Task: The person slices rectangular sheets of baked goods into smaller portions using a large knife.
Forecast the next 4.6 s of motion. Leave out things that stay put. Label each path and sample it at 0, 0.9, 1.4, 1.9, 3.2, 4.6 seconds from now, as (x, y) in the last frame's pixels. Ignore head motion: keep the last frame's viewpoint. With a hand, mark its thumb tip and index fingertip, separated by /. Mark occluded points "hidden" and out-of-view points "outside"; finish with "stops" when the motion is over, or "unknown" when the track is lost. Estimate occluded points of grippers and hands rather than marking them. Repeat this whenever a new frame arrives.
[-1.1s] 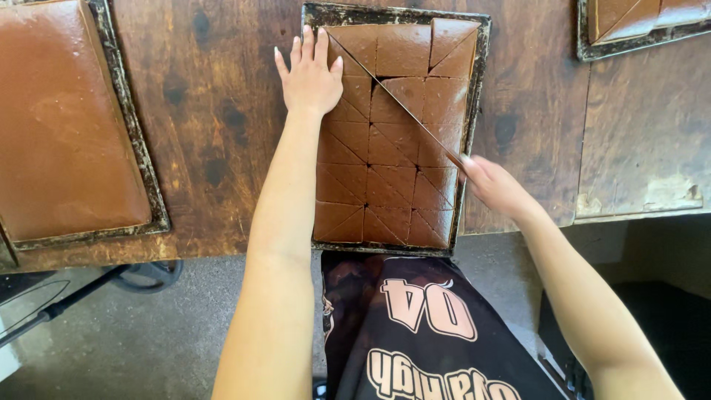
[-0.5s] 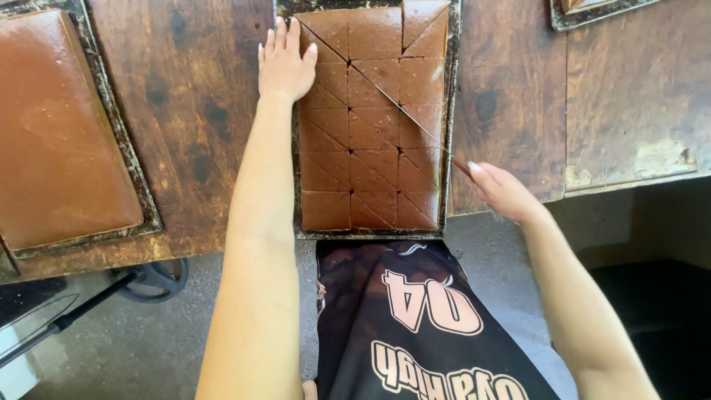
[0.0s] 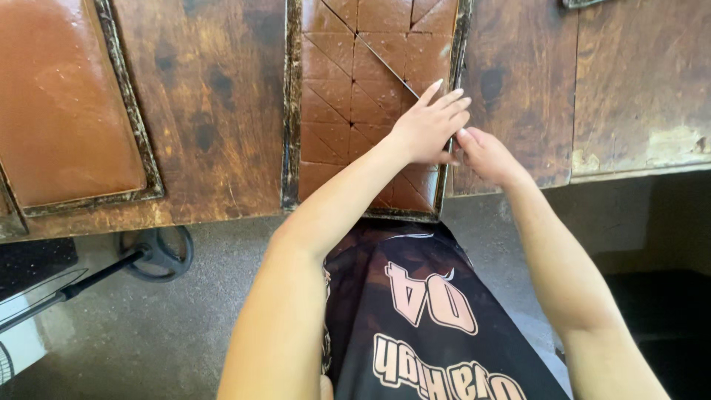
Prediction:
long knife with wooden handle: (409, 89) (455, 79) (432, 59) (426, 56) (434, 69) (448, 132)
left hand: (449, 154)/(458, 105) (354, 24)/outside (359, 8)/outside (365, 5)/outside (367, 4)/outside (253, 156)/(248, 151)
right hand: (464, 138)/(463, 156) (500, 129)/(486, 152) (483, 99)/(476, 125) (471, 95)/(467, 120) (483, 116)/(480, 137) (431, 209)/(434, 208)

